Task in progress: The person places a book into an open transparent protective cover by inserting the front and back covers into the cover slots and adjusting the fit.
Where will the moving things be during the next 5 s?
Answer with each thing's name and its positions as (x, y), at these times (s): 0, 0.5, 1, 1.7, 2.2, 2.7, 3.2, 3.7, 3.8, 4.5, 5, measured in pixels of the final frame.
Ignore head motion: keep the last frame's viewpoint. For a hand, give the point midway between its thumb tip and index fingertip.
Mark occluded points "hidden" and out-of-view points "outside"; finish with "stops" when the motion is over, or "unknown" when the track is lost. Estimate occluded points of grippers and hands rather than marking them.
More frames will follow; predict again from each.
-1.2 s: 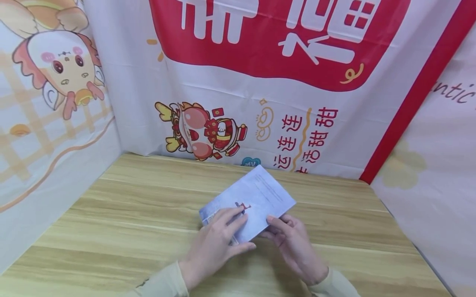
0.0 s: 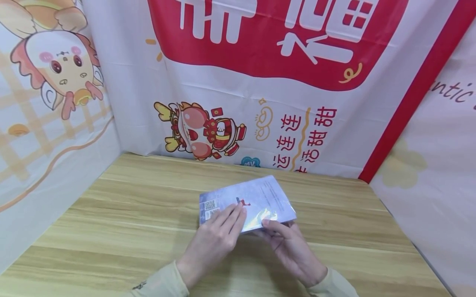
blue deer book in a clear cover: (248, 205) (249, 204) (251, 202) (254, 202) (252, 203) (252, 203) (252, 205) (252, 208) (252, 209) (252, 212) (252, 214)
left hand: (236, 217) (233, 212) (235, 211) (239, 210) (235, 208) (232, 207) (232, 207) (233, 211) (232, 211) (228, 209) (228, 210)
right hand: (262, 212) (261, 210) (268, 203) (265, 201) (267, 202) (269, 202) (270, 204) (271, 206) (271, 206) (270, 208) (269, 213)

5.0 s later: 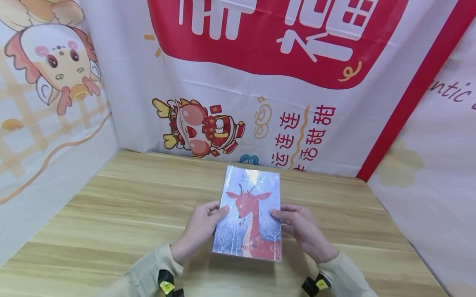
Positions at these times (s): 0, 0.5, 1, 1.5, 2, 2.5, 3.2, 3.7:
blue deer book in a clear cover: (250, 212) (249, 213) (249, 219) (249, 223) (249, 225) (248, 228) (247, 231) (245, 232)
left hand: (226, 207) (226, 209) (226, 215) (224, 216) (222, 219) (222, 221) (221, 227) (220, 225)
right hand: (267, 211) (269, 213) (268, 217) (267, 221) (267, 223) (267, 224) (266, 228) (265, 231)

